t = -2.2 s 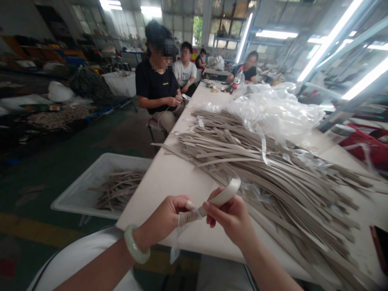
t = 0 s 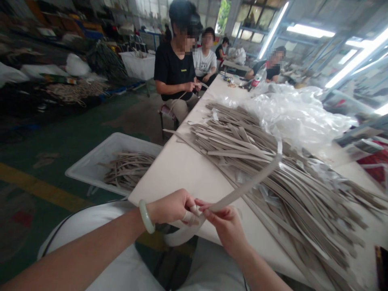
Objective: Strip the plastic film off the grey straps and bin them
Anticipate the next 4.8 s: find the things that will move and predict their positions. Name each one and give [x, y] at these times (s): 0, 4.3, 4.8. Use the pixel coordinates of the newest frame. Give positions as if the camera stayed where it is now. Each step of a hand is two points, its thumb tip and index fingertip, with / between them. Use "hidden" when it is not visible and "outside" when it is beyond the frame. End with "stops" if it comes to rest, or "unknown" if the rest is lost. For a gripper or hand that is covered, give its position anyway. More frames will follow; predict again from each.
grey strap: [220, 205] [196, 179] [98, 156]
clear plastic film sleeve: [195, 212] hidden [95, 153]
left hand: [200, 226]/[196, 226] [172, 186]/[172, 187] [99, 135]/[99, 138]

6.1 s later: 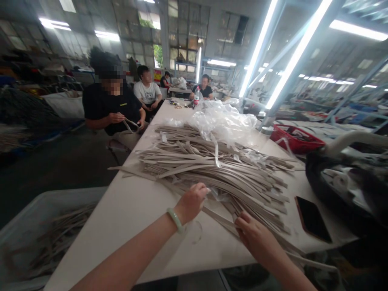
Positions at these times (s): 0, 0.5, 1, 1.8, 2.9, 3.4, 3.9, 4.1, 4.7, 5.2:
grey strap: [228, 225] [205, 239] [194, 224] [160, 209] [222, 170] [202, 175] [205, 175] [196, 191] [183, 200] [172, 224]
clear plastic film sleeve: [213, 194] [195, 175] [71, 192] [133, 249] [105, 282] [98, 289] outside outside outside outside
left hand: [204, 197]/[210, 194] [191, 175]/[190, 175] [15, 188]/outside [142, 230]/[144, 224] [136, 226]/[128, 230] [139, 234]/[133, 238] [146, 236]/[144, 239] [152, 234]/[151, 237] [153, 237]/[153, 244] [150, 242]/[150, 247]
right hand: [242, 229]/[237, 232] [230, 280]/[218, 268] [196, 243]/[184, 240] [138, 225]/[143, 232] [196, 182]/[195, 192] [176, 192]/[176, 193] [175, 204]/[176, 207] [154, 228]/[154, 229] [169, 202]/[153, 203] [176, 199]/[160, 207]

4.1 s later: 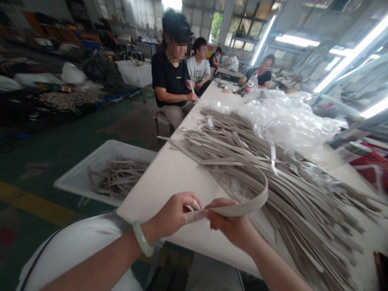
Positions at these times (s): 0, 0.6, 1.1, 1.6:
grey strap: [264, 194] [247, 198] [229, 216] [190, 240]
clear plastic film sleeve: [158, 251] [161, 251] [165, 249] [174, 248]
left hand: [205, 216]/[201, 216] [206, 218]/[202, 223] [203, 222]/[198, 225] [210, 227]/[207, 230]
right hand: [210, 212]/[207, 211] [229, 193]/[213, 187] [237, 193]/[218, 194] [224, 208]/[205, 202]

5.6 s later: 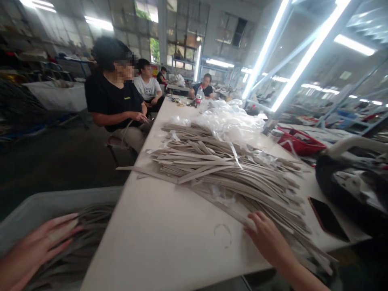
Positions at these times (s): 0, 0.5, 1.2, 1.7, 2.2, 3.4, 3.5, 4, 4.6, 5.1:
grey strap: [233, 215] [256, 245] [234, 184] [220, 173] [217, 178] [199, 182] [194, 184] [194, 201] [241, 172] [235, 179]
clear plastic film sleeve: [219, 194] [228, 199] [173, 228] [181, 259] outside [199, 253] [196, 253] [164, 273] [177, 263] [181, 268]
right hand: [248, 228]/[247, 223] [296, 277]/[295, 283] [202, 200]/[197, 199] [206, 177]/[206, 173] [197, 254]/[184, 239] [195, 224]/[191, 236] [191, 230]/[189, 243] [206, 225]/[206, 250] [229, 188]/[218, 190] [213, 210]/[207, 218]

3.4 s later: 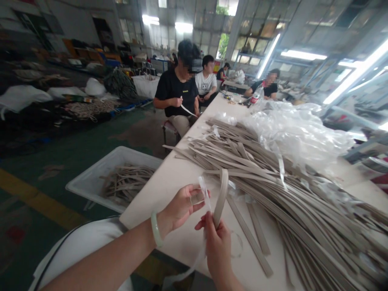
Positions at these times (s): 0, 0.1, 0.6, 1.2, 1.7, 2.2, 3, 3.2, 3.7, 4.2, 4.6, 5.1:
grey strap: [224, 179] [219, 179] [213, 193] [279, 186] [267, 190] [235, 187] [228, 203] [213, 203] [273, 196] [292, 213] [242, 230] [293, 236]
clear plastic film sleeve: [203, 238] [201, 238] [172, 233] [183, 233] [184, 238] [169, 254] [169, 253] [171, 273] [193, 248] [190, 272] outside outside
left hand: [207, 195]/[206, 190] [206, 195]/[202, 192] [203, 191]/[195, 193] [211, 220]/[205, 219] [213, 231]/[206, 231] [207, 236]/[205, 239] [200, 233]/[203, 232] [206, 228]/[199, 226] [183, 256]/[177, 269] outside/[178, 287] [208, 279]/outside [238, 279]/outside
right hand: [208, 213]/[201, 221] [203, 216]/[197, 225] [218, 219]/[210, 240] [255, 196]/[242, 193] [229, 206]/[220, 211] [225, 197]/[212, 193] [217, 221]/[206, 212] [189, 238]/[196, 248] [246, 211]/[254, 230] [248, 221]/[250, 239] [253, 218]/[236, 210] [242, 252]/[242, 274]

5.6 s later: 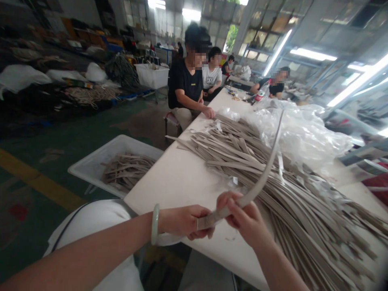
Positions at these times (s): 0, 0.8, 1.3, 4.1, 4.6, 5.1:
grey strap: [249, 197] [206, 212] [249, 199] [102, 163] hidden hidden
clear plastic film sleeve: [173, 238] [174, 227] [168, 241] [100, 162] hidden hidden
left hand: [219, 220]/[208, 236] [216, 213]/[208, 225] [197, 232]/[191, 239] [97, 146]/[103, 155] unknown

